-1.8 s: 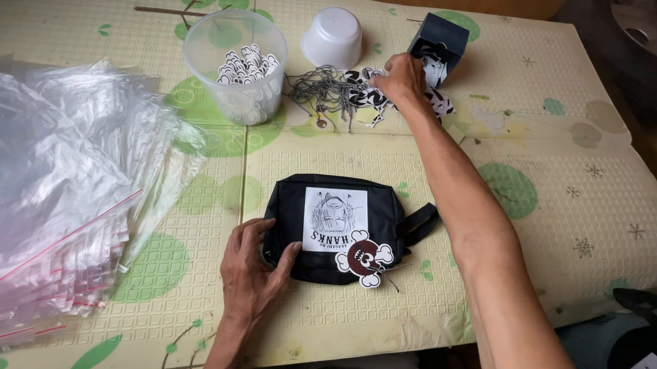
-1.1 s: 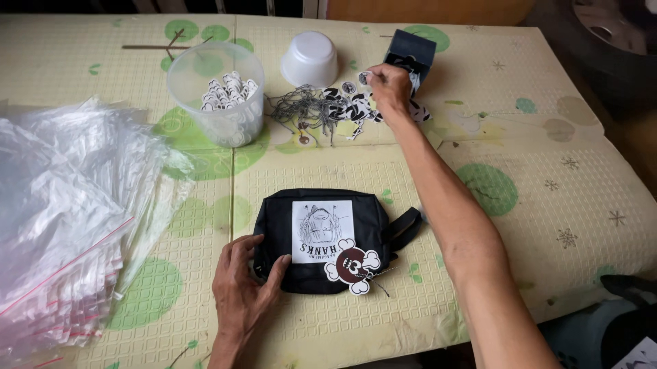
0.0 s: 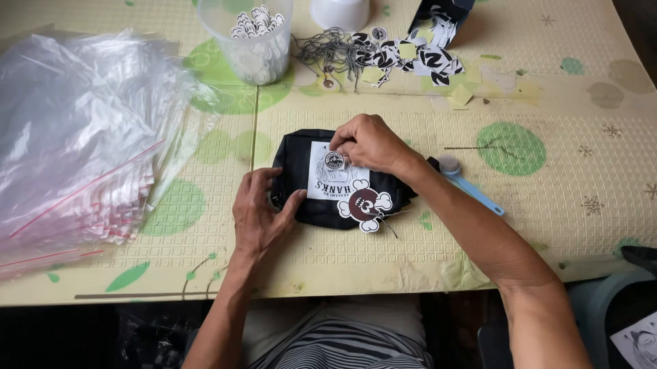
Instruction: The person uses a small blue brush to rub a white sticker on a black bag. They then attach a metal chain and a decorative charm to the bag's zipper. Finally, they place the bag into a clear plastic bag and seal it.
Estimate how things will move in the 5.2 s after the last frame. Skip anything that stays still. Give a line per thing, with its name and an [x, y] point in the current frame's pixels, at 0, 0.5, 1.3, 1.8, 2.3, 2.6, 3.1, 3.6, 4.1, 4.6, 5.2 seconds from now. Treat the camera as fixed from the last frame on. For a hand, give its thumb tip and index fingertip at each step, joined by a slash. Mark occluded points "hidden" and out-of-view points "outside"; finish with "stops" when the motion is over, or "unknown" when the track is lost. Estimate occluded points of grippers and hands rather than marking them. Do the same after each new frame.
black pouch with white label and skull charm: [339, 178] [339, 178] [339, 178] [339, 178] [339, 178] [339, 178] [336, 178] [365, 182] [392, 199] [389, 202] [389, 213]
small round black-and-white sticker: [335, 161] [325, 162] [318, 169] [321, 170] [321, 170] [321, 170] [311, 173] [345, 177] [375, 192] [375, 192] [374, 204]
clear plastic zip bag: [77, 128] [77, 128] [77, 128] [77, 128] [77, 128] [77, 128] [77, 128] [41, 132] [66, 165] [213, 179] [229, 182]
left hand: [304, 191]/[278, 172] [303, 191]/[278, 172] [300, 191]/[277, 173] [300, 192]/[277, 172] [300, 191]/[275, 174] [296, 191]/[274, 176] [288, 198]/[267, 177] [101, 186]/[97, 175] [179, 170]/[180, 173] [302, 167]/[288, 159] [295, 192]/[305, 175]
right hand: [340, 150]/[330, 152] [324, 167]/[332, 160] [323, 169]/[309, 166] [324, 175]/[322, 174] [325, 171]/[318, 168] [382, 159]/[385, 148] [381, 185]/[387, 160] [414, 196]/[414, 179] [445, 214]/[445, 197] [438, 219]/[465, 188] [442, 221]/[457, 187]

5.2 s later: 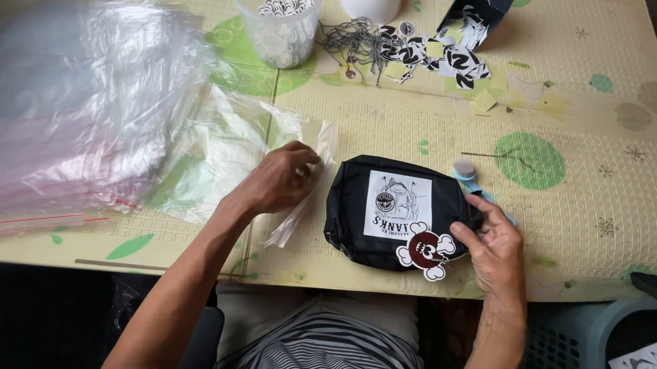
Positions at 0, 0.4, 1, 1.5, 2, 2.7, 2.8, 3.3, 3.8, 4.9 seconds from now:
black pouch with white label and skull charm: [397, 213] [392, 207] [384, 200] [373, 194] [363, 197] [301, 170] [285, 169] [290, 172] [284, 168] [363, 174]
small round black-and-white sticker: [385, 202] [377, 195] [367, 189] [356, 181] [345, 186] [310, 172] [305, 170] [280, 160] hidden [351, 164]
clear plastic zip bag: [241, 164] [243, 166] [241, 164] [247, 159] [244, 164] [249, 163] [246, 163] [262, 171] [275, 180] [349, 182]
left hand: [307, 181]/[319, 165] [313, 234]/[323, 162] [293, 215]/[318, 151] [298, 230]/[323, 155] [294, 199]/[314, 151] [313, 200]/[325, 150] [316, 201]/[326, 151] [356, 204]/[361, 160] [304, 159]/[280, 112] [285, 101]/[281, 104]
right hand: [452, 226]/[471, 194] [448, 217]/[466, 185] [444, 200]/[454, 167] [430, 194]/[443, 164] [425, 198]/[441, 168] [356, 178]/[374, 156] [341, 180]/[354, 164] [357, 185]/[363, 175] [343, 207]/[360, 180] [445, 191]/[447, 187]

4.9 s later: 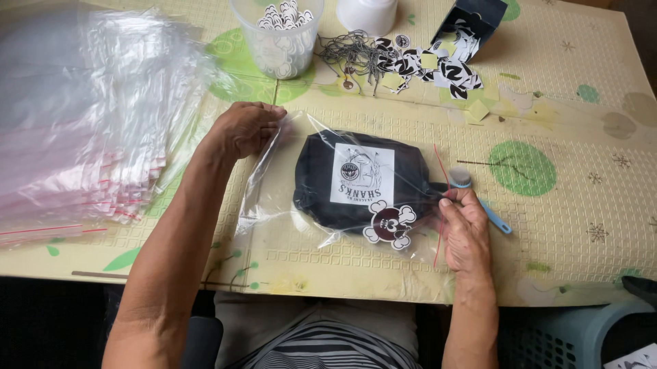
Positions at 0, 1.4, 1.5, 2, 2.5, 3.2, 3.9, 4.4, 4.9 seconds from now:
black pouch with white label and skull charm: [361, 181] [316, 177] stops
small round black-and-white sticker: [350, 171] [305, 166] stops
clear plastic zip bag: [347, 190] [332, 194] [330, 194] [333, 190] [338, 194] [336, 189] [338, 188] stops
small blue brush: [481, 204] [481, 204] [481, 204] [481, 204] [517, 221] [512, 212] [506, 198] stops
left hand: [285, 110]/[281, 113] [268, 102]/[265, 109] [270, 108]/[264, 110] [281, 123]/[256, 96] [413, 155]/[419, 140] [430, 142]/[430, 140] [426, 144]/[426, 143] [428, 136]/[431, 142] [438, 138]/[439, 131]
right hand: [442, 198]/[444, 193] [403, 195]/[407, 194] [401, 195]/[402, 194] [433, 213]/[455, 195] [452, 163]/[459, 156] [446, 141]/[443, 138] [437, 139]/[434, 140] [436, 146]/[431, 149] [435, 148]/[429, 155]

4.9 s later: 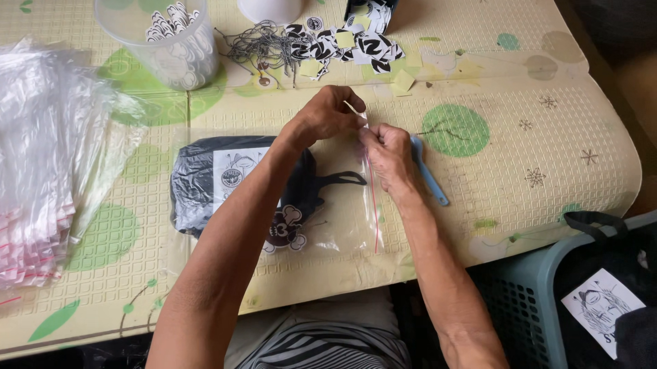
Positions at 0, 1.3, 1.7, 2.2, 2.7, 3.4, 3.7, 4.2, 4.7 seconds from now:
left hand: [362, 121]/[363, 112] [357, 119]/[352, 104] [359, 116]/[351, 106] [360, 117]/[347, 105] [359, 118]/[350, 108] [360, 115]/[348, 107] [361, 117]/[352, 105] stops
right hand: [357, 132]/[354, 141] [362, 193]/[366, 201] [367, 229]/[372, 234] [375, 234]/[380, 247] [379, 242]/[376, 240] [365, 157]/[369, 152] [367, 158]/[369, 152] [362, 134]/[365, 132] [365, 129]/[359, 130]

